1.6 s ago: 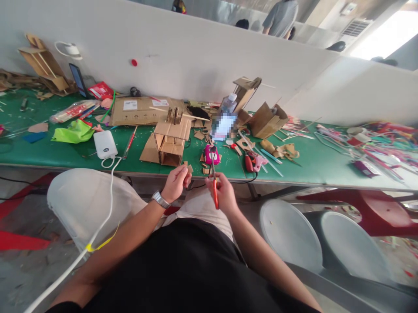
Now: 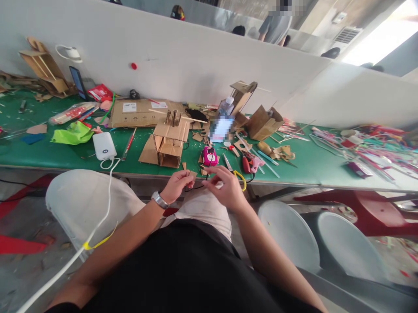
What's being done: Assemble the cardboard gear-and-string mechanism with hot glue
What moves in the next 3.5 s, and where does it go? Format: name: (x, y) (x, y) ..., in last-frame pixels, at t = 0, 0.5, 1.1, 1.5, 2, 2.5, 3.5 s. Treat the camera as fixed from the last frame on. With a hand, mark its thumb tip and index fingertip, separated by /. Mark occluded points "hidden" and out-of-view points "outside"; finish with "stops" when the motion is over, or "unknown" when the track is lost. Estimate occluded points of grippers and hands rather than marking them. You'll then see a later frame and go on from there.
small cardboard piece: (192, 175) (192, 164) (178, 148) (184, 151) (185, 155) (190, 164) (189, 171)
cardboard box mechanism with gears and axle: (170, 141) (170, 141) (176, 140) (179, 140) (181, 142) (173, 143) (173, 143)
left hand: (195, 176)/(190, 183) (181, 163)/(180, 173) unknown
right hand: (203, 180)/(204, 170) (193, 169)/(191, 163) (178, 151)/(176, 146) (183, 152)/(182, 147) (184, 157)/(182, 152) (193, 169)/(190, 162) (231, 181)/(235, 170)

